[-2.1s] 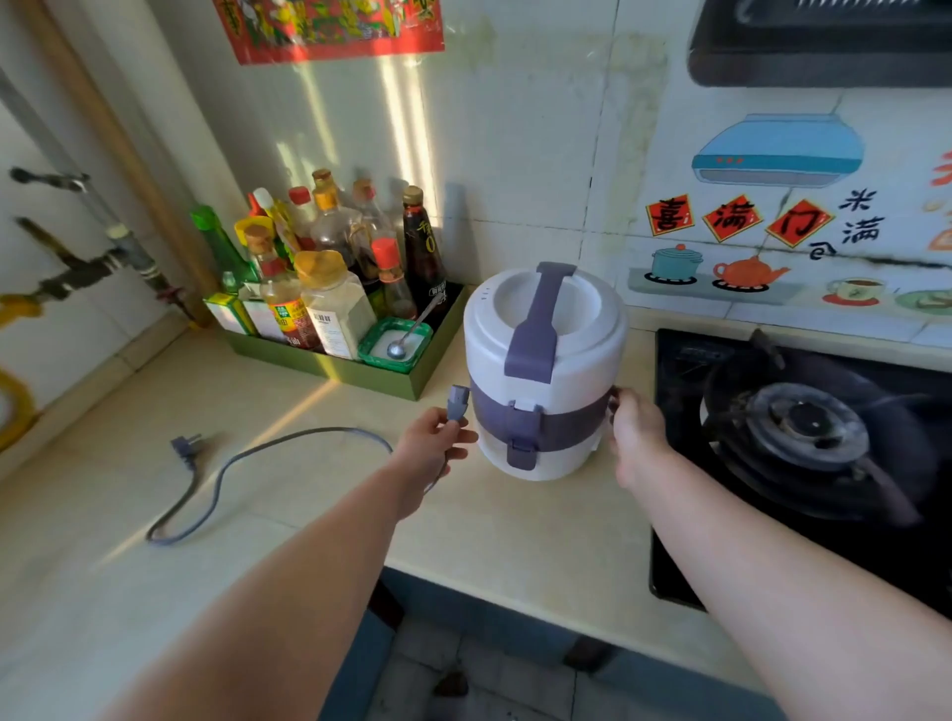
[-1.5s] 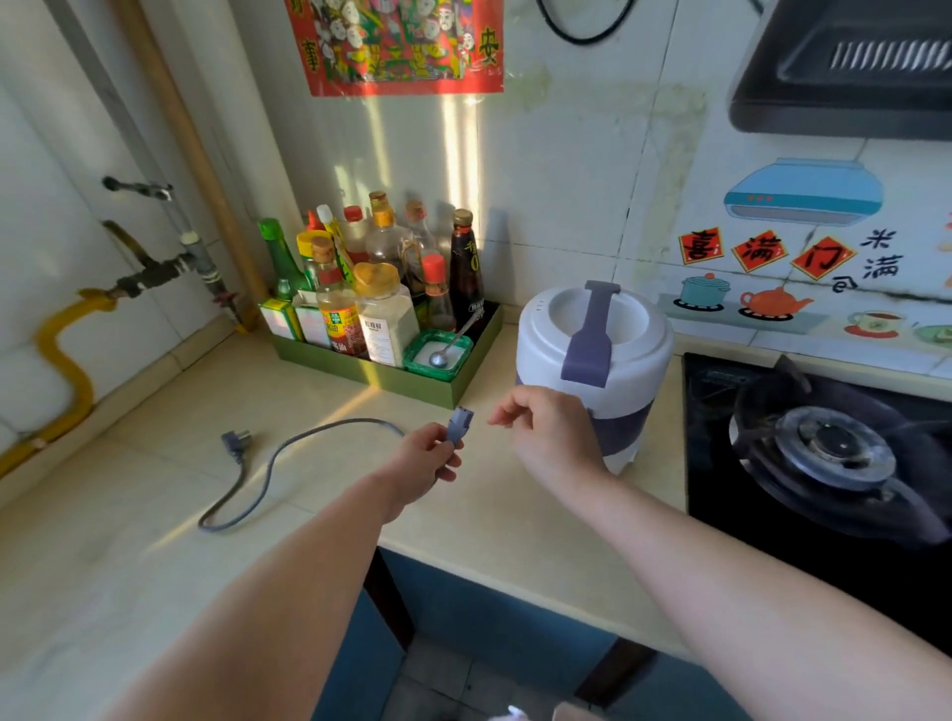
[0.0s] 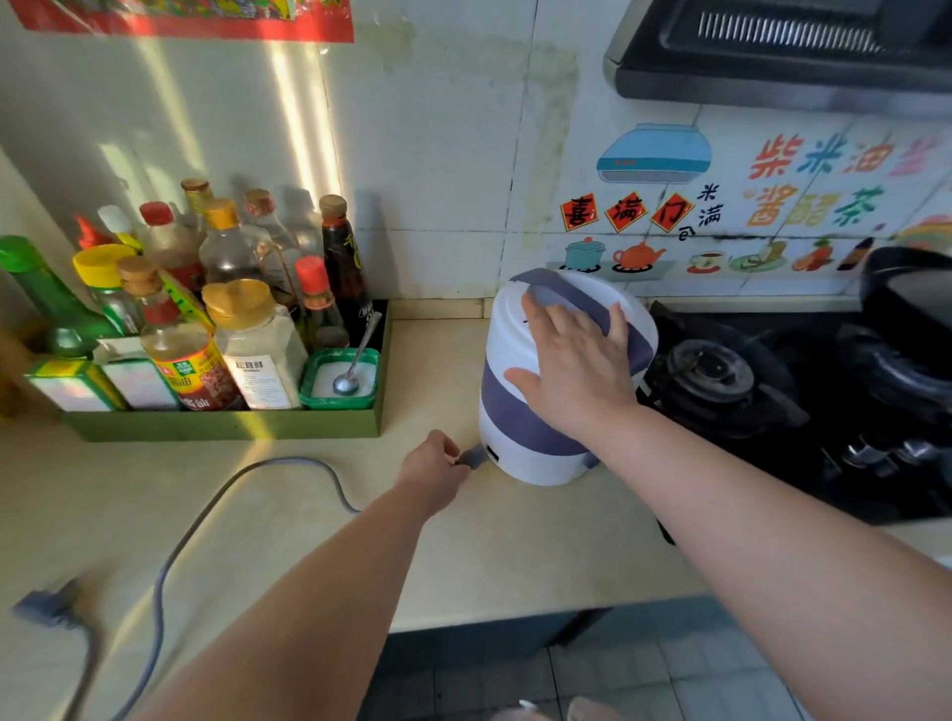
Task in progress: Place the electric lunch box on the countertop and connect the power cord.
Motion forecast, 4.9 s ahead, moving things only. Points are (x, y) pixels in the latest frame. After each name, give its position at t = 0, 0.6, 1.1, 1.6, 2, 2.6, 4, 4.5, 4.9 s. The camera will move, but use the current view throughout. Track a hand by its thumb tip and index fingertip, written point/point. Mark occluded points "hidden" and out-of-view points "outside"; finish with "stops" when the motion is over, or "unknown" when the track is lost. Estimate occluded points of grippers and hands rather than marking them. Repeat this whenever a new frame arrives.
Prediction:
gray power cord: (201, 517) (208, 522) (213, 522) (217, 521) (219, 519) (215, 529) (207, 539) (225, 514) (256, 476)
left hand: (463, 467)/(455, 457) (470, 466)/(464, 475) (476, 457)/(475, 471) (483, 455)/(468, 458) (471, 458)/(463, 469) (474, 452)/(464, 456) (33, 683)/(8, 683) (70, 612)/(33, 619) (135, 544)/(140, 554)
right hand: (507, 363)/(529, 284) (510, 362)/(527, 289) (511, 363)/(527, 293) (512, 365)/(534, 314) (514, 360)/(532, 314) (513, 366)/(533, 303) (315, 528)/(282, 523) (329, 512)/(306, 507) (363, 503)/(340, 501)

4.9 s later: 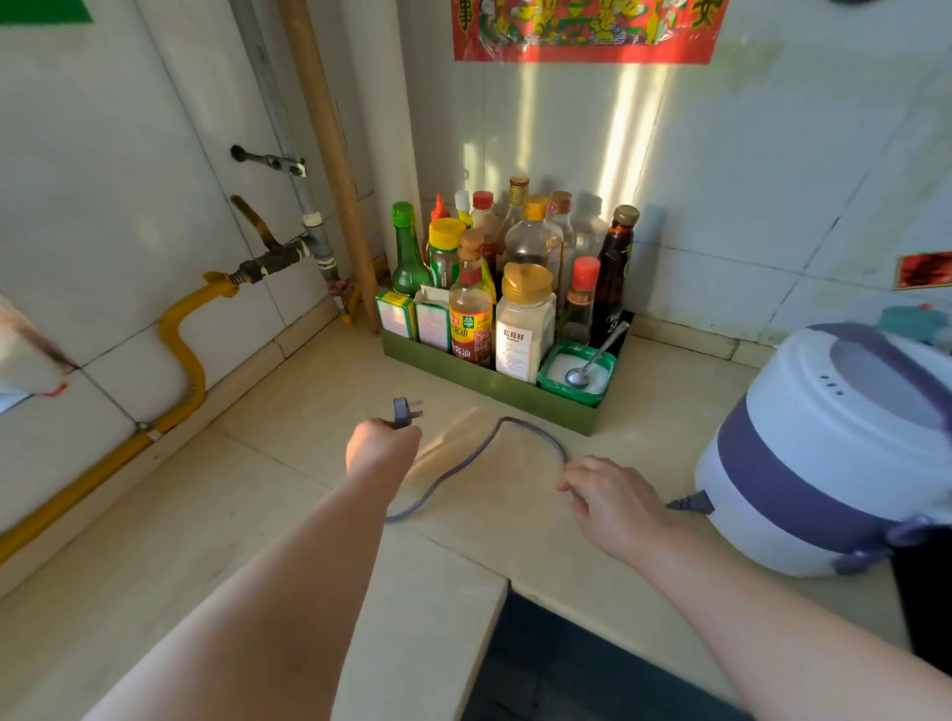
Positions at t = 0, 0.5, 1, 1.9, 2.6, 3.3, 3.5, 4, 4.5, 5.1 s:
white and purple electric lunch box: (827, 450) (827, 450) (827, 450) (866, 457) (858, 453) (868, 455) (869, 458) (850, 446) (824, 444) (803, 439)
gray power cord: (498, 424) (598, 486) (646, 487) (620, 444) (590, 405) (602, 451) (624, 456) (647, 407) (634, 395) (695, 452)
left hand: (407, 436)/(406, 445) (577, 403)/(564, 385) (735, 472)/(746, 475) (761, 449)/(756, 446) (757, 397)/(763, 403) (754, 449)/(749, 455) (758, 449)/(776, 459) (750, 393)/(765, 401) (713, 401)/(716, 409) (709, 371)/(709, 379)
right hand: (573, 486)/(551, 475) (749, 560)/(703, 554) outside/(931, 547) outside outside outside outside outside/(941, 499) outside/(913, 470) outside/(917, 485)

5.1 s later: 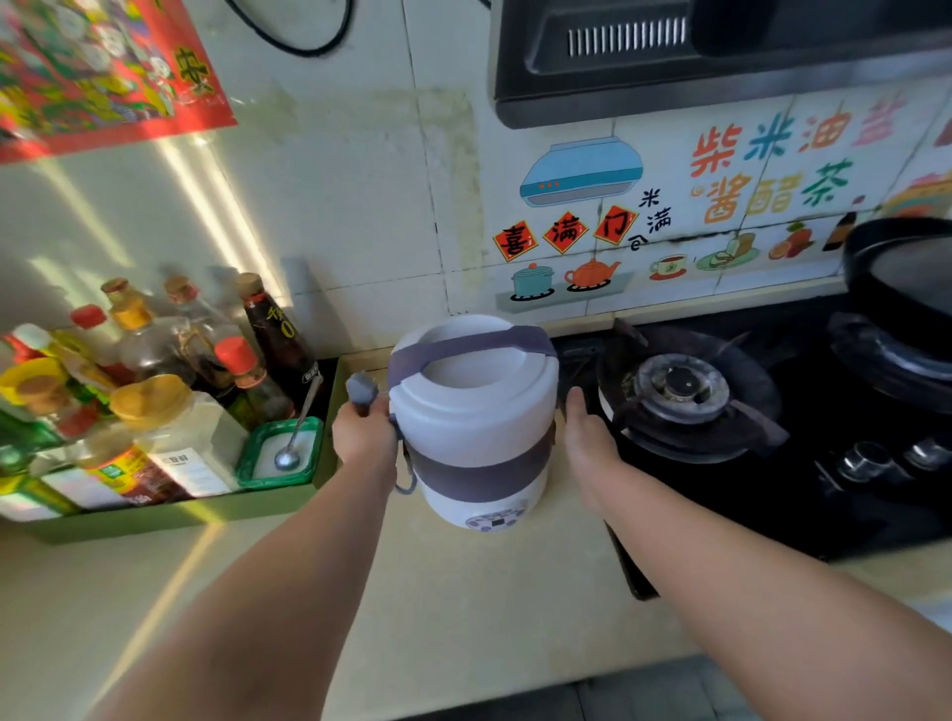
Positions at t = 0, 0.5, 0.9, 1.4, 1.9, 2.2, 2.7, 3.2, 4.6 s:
white and purple electric lunch box: (476, 424) (463, 420) (453, 418) (473, 376) stops
gray power cord: (408, 479) (398, 529) (393, 456) (366, 386) (290, 154) (255, 111) (227, 104) (250, 76) (301, 58)
left hand: (382, 403)/(387, 408) (355, 442)/(344, 430) (314, 340)/(298, 330) (237, 166)/(252, 169) outside outside outside outside outside
right hand: (575, 387)/(560, 417) (527, 343)/(538, 354) (499, 356)/(503, 319) (440, 319)/(430, 277) (345, 28)/outside outside outside outside outside

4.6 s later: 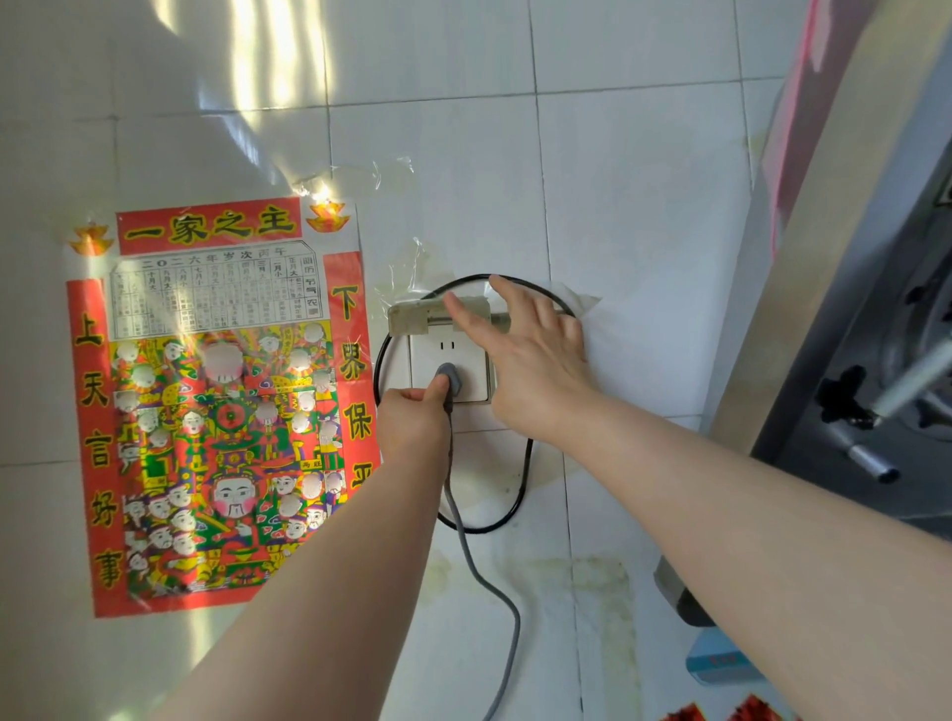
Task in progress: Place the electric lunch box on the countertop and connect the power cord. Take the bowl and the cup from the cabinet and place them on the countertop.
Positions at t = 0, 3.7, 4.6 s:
gray power cord: (509, 604) outside hidden

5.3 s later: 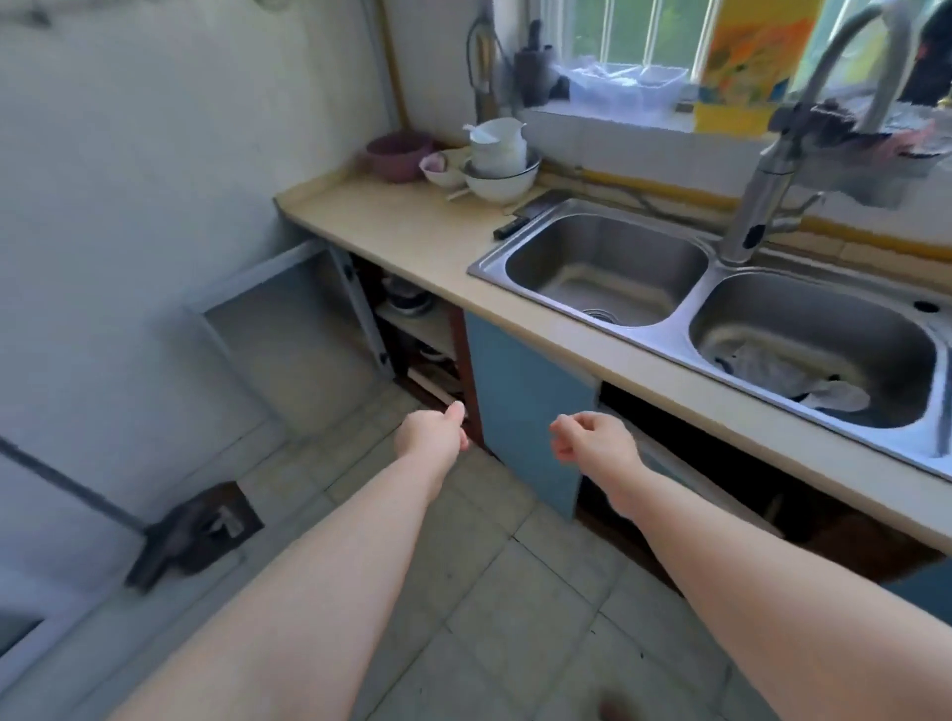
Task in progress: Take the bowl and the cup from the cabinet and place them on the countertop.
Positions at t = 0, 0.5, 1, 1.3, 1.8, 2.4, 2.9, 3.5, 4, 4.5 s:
stack of lidded bowls with a plastic cup: (406, 294) (406, 294) (406, 294) (406, 294) (406, 294) (406, 294) (400, 293) (392, 291) (367, 312) (311, 313)
left hand: (448, 405)/(466, 439) (349, 384)/(360, 376) (279, 339)/(283, 328) (267, 323)/(268, 316) (327, 318)/(327, 314) (364, 323)/(362, 318) (362, 325)/(366, 329) (372, 301)/(372, 308) (357, 314)/(356, 322) (297, 323)/(295, 325)
right hand: (559, 417)/(550, 434) (429, 356)/(421, 363) (359, 326)/(351, 331) (347, 318)/(339, 320) (379, 312)/(381, 316) (403, 307)/(401, 314) unknown

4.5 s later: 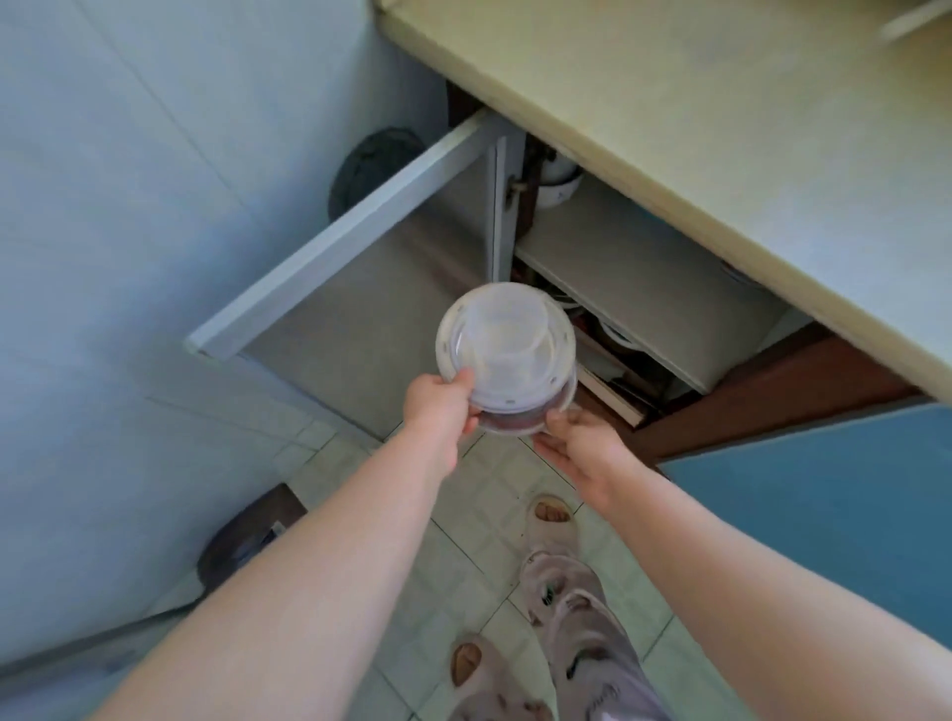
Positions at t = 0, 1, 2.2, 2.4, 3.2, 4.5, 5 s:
stack of lidded bowls with a plastic cup: (507, 357) (909, 85) outside stops
blue cabinet door with gray inner side: (379, 282) (379, 282) (379, 282) (434, 296) (407, 327) (806, 323) (806, 323)
left hand: (467, 371)/(469, 383) (836, 72)/(787, 116) (578, 130)/(556, 174) (376, 225)/(371, 241) (267, 360)/(278, 369) (756, 367)/(741, 357) (761, 280)/(756, 280)
right hand: (546, 416)/(541, 413) (921, 208)/(884, 224) (726, 258)/(711, 256) (564, 291)/(552, 278) (493, 387)/(482, 378) (850, 455)/(836, 438) (908, 355)/(916, 340)

